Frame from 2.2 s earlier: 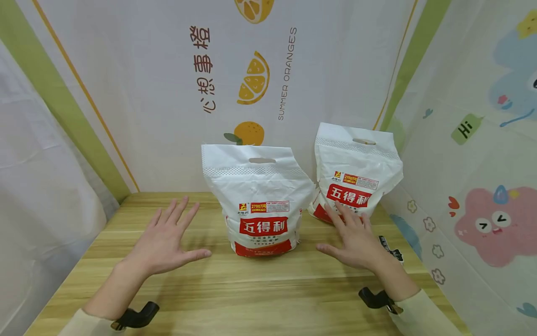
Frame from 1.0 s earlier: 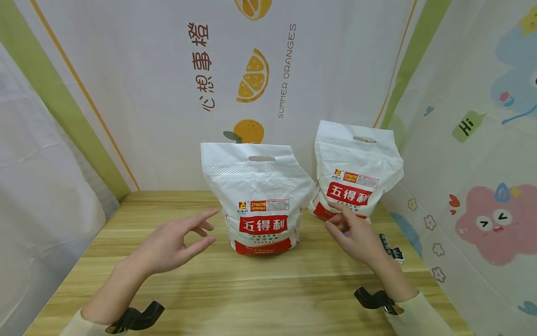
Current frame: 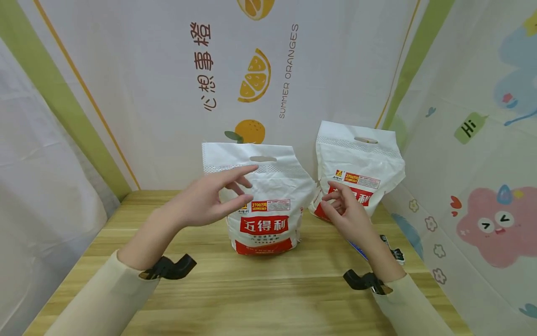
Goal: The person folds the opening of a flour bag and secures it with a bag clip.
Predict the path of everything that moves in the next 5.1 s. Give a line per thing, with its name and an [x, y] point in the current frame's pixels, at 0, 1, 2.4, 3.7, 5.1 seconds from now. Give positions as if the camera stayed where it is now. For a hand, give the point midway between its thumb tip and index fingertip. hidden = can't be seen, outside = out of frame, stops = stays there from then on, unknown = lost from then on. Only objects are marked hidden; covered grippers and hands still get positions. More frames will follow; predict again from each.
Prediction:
left hand: [250, 186] [283, 151] [273, 157] [271, 179] [266, 173]
right hand: [321, 193] [303, 185] [309, 189] [309, 194] [294, 199]

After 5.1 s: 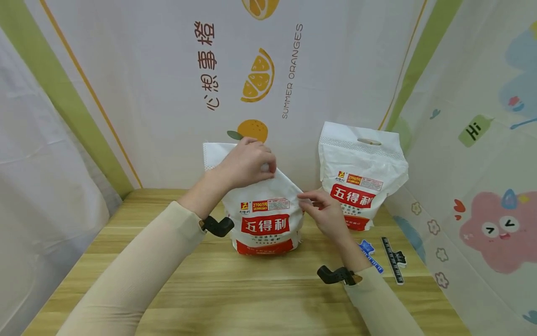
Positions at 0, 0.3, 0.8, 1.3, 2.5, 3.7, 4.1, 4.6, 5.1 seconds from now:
right hand: [296, 200] [295, 199] [295, 199] [297, 198] [295, 197] [294, 197] [289, 192] [287, 190] [282, 183]

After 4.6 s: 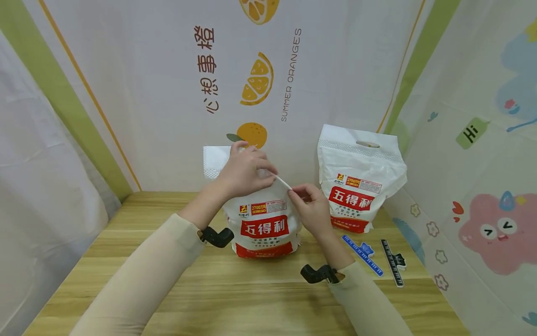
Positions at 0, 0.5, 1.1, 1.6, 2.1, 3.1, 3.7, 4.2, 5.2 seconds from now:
right hand: [286, 192] [281, 186] [281, 185] [277, 182] [275, 181] [286, 192] [300, 201] [301, 204] [349, 233]

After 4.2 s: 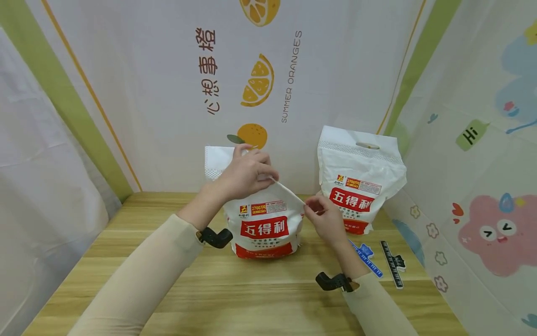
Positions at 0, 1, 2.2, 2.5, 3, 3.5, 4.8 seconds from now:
blue bag clip: [365, 257] [365, 257] [353, 257] [351, 257] [349, 260] [351, 229] [365, 206]
right hand: [301, 205] [349, 234] [355, 252] [355, 253] [350, 254] [353, 229] [371, 208]

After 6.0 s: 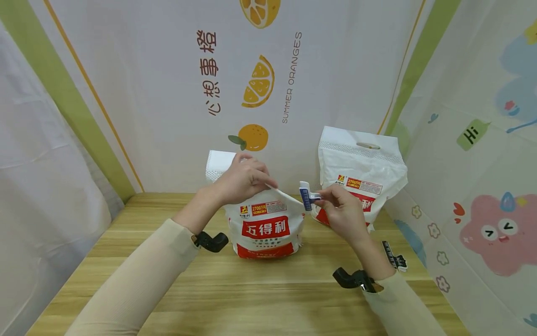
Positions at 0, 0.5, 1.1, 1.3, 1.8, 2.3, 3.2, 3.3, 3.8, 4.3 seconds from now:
blue bag clip: [306, 197] [292, 197] [285, 194] [283, 194] [288, 196] stops
left hand: [269, 189] [268, 188] [266, 186] [265, 185] [266, 186] [266, 185] [256, 165] [256, 163] [245, 154] [236, 151]
right hand: [315, 199] [303, 200] [293, 199] [291, 198] [294, 201] [300, 213] [300, 212] [300, 211] stops

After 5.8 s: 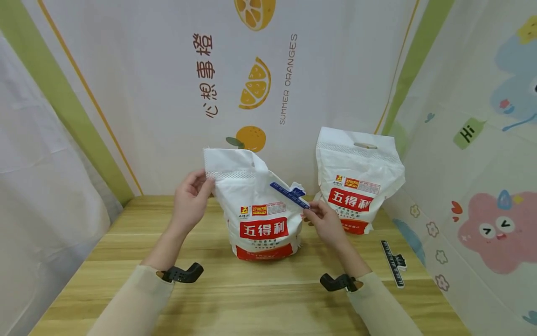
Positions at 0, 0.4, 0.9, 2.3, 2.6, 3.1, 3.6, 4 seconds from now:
left hand: [210, 178] [215, 192] [227, 193] [226, 206] [235, 214] [245, 217] stops
right hand: [301, 209] [301, 209] [295, 205] [296, 208] [289, 213] [276, 219] stops

